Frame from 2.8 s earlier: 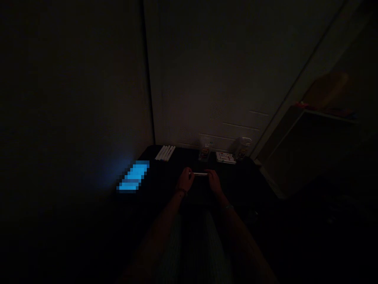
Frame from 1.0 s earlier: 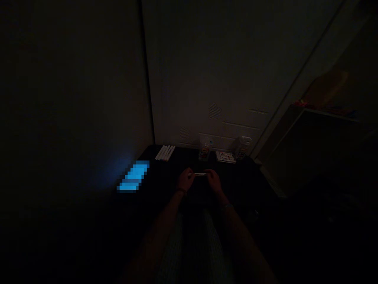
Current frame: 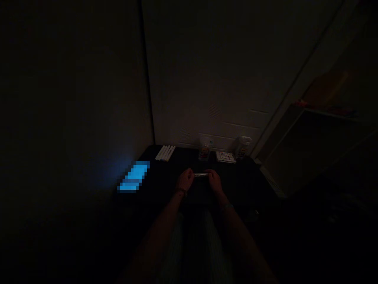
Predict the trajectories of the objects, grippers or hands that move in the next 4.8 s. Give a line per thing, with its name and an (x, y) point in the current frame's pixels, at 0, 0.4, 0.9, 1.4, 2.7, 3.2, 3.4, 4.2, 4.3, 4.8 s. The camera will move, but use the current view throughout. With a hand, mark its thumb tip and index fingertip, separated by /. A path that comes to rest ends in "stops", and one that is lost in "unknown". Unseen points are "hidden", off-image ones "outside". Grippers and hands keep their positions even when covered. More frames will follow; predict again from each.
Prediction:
left hand: (194, 174)/(194, 175) (195, 174)/(194, 175) (191, 173)/(194, 175) (193, 174)/(194, 175) (195, 175)/(194, 175) (195, 174)/(194, 176) (193, 174)/(194, 175) (193, 173)/(191, 170) stops

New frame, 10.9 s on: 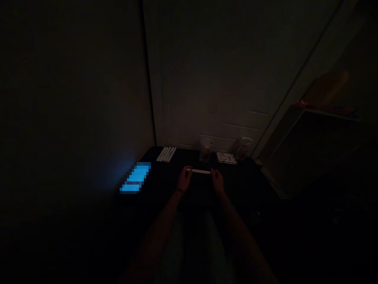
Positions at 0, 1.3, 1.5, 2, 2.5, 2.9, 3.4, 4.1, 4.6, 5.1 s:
white marker pen: (201, 171) (201, 173) (201, 171) (201, 173) (201, 173) (200, 173) (205, 173) (207, 175) stops
left hand: (192, 171)/(192, 169) (191, 171)/(192, 173) (191, 171)/(192, 172) (190, 170)/(192, 171) (190, 171)/(190, 170) (190, 171)/(191, 171) (196, 175)/(197, 175) (200, 178)/(201, 177) stops
right hand: (213, 172)/(211, 175) (213, 172)/(211, 176) (213, 172)/(211, 174) (214, 171)/(211, 177) (213, 172)/(211, 173) (213, 172)/(212, 170) (218, 171)/(215, 173) (218, 171)/(217, 168) (220, 170)/(216, 172) (221, 170)/(217, 172)

